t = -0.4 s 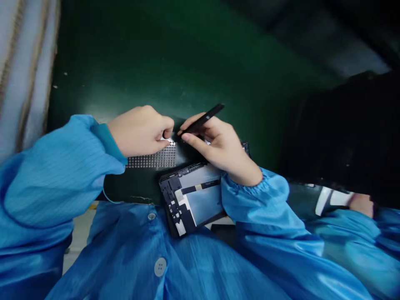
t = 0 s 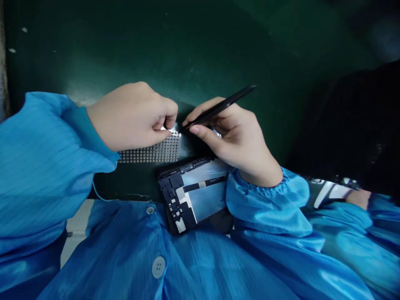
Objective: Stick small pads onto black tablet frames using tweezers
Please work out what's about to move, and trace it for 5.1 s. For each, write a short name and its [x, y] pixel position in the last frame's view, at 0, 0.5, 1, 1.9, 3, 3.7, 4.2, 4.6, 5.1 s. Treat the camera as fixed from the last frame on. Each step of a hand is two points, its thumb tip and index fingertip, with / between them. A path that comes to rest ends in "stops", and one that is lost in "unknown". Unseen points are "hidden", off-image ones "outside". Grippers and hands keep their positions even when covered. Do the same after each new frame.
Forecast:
black tweezers: [219, 108] [236, 180] [267, 140] [252, 177] [223, 120] [287, 161] [221, 122] [221, 122] [295, 158]
left hand: [166, 127]/[160, 130] [174, 131]/[157, 137] [186, 125]/[162, 135] [189, 125]/[164, 131] [183, 126]/[166, 131] [175, 133]/[166, 125] [180, 129]/[165, 134] [189, 129]/[163, 130] [174, 132]/[166, 116]
right hand: [186, 125]/[185, 120] [207, 179]/[210, 175] [203, 151]/[208, 141] [220, 173]/[225, 164] [186, 135]/[188, 132] [243, 155]/[248, 150] [184, 138]/[185, 134] [186, 141]/[189, 135] [255, 150]/[259, 148]

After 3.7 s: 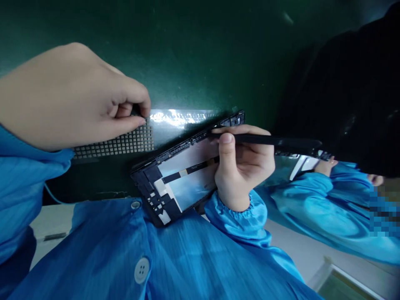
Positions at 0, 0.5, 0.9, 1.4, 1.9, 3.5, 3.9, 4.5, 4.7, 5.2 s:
black tweezers: [266, 140] [192, 98] [190, 97] [274, 135] [254, 88] [278, 186] [264, 204] hidden hidden hidden
black tablet frame: [189, 169] [189, 169] [189, 169] [189, 169] [189, 169] hidden [218, 175] hidden hidden hidden
left hand: [142, 117]/[137, 110] [146, 112]/[135, 120] [156, 110]/[133, 117] [138, 116]/[135, 98] [149, 116]/[128, 105] unknown
right hand: [221, 138]/[227, 131] [150, 122]/[153, 118] [150, 126]/[157, 118] [234, 130]/[238, 128] [184, 124]/[189, 113] [244, 180]/[253, 176] [244, 200]/[243, 206] unknown

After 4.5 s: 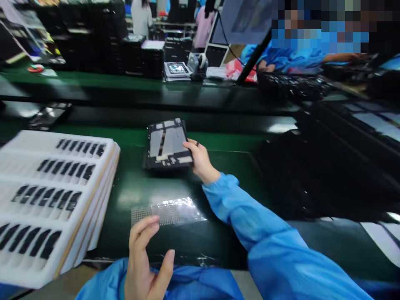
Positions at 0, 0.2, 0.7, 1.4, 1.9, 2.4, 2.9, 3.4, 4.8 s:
black tweezers: [196, 143] [171, 123] outside outside outside hidden [369, 263] [195, 201] [198, 202]
black tablet frame: [168, 144] [144, 125] [185, 145] [185, 145] [185, 145] [185, 145] [185, 145] hidden hidden
black tablet frame: [374, 122] [374, 122] [374, 122] [342, 150] outside outside [222, 255] [216, 251] [216, 251]
left hand: [165, 246]/[157, 223] [154, 252]/[152, 231] [356, 194]/[325, 177] [367, 155]/[333, 153] outside outside [204, 252]/[201, 236] [177, 209]/[177, 210] [181, 209]/[177, 211]
right hand: [182, 137]/[181, 140] [159, 119]/[159, 122] outside outside outside unknown

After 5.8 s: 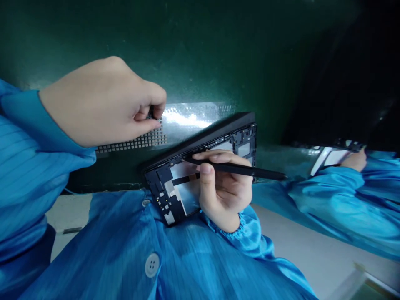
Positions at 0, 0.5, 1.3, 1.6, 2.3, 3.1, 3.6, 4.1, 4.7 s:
black tweezers: [236, 169] [204, 111] [281, 152] [308, 138] [215, 111] [293, 134] [203, 124] [291, 201] [293, 215]
black tablet frame: [201, 172] [201, 172] [201, 172] [201, 172] [201, 172] [201, 172] [201, 172] [208, 172] [194, 164]
left hand: [177, 113]/[148, 122] [162, 117]/[148, 121] [162, 122]/[144, 115] [162, 121]/[146, 117] [169, 115]/[148, 120] [176, 128]/[145, 115] [177, 122]/[143, 115] [201, 194]/[180, 147] [204, 195]/[181, 134]
right hand: [199, 166]/[206, 159] [174, 134]/[175, 123] [242, 145]/[251, 140] [236, 138]/[245, 127] [184, 132]/[183, 128] [227, 138]/[230, 128] [173, 142]/[171, 138] [269, 192]/[270, 190] [268, 199]/[267, 198]

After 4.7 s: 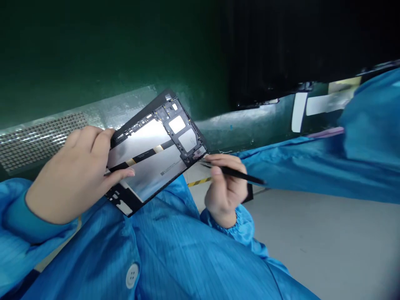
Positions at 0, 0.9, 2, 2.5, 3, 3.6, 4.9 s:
black tweezers: [234, 172] outside [205, 109] [66, 66] [70, 56] [113, 140] [126, 135]
black tablet frame: hidden outside [149, 151] [131, 153] stops
left hand: [134, 173]/[118, 130] [90, 155]/[99, 147] [132, 146]/[132, 133] [71, 113]/[72, 119] [70, 110]/[72, 116] [52, 96]/[72, 112] [59, 105]/[77, 110]
right hand: [212, 166]/[209, 164] outside [188, 111]/[185, 119] [52, 97]/[65, 94] [71, 94]/[70, 92] [108, 151]/[93, 139] [118, 147]/[108, 139]

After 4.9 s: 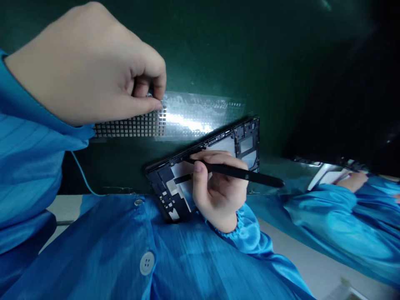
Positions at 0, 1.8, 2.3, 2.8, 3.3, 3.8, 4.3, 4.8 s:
black tweezers: [234, 172] [219, 60] [216, 58] [294, 141] [259, 107] [216, 78] [305, 187] [300, 193]
black tablet frame: [203, 169] [203, 169] [203, 169] [203, 169] [203, 169] [203, 169] [228, 169] [238, 170]
left hand: [156, 94]/[151, 96] [169, 84]/[148, 94] [168, 85]/[145, 97] unknown
right hand: [197, 169]/[204, 163] [174, 100]/[176, 95] [162, 103]/[174, 94] [254, 133]/[259, 131] [217, 118]/[219, 109] [162, 111]/[171, 100] [283, 181]/[280, 180] [267, 182]/[275, 183]

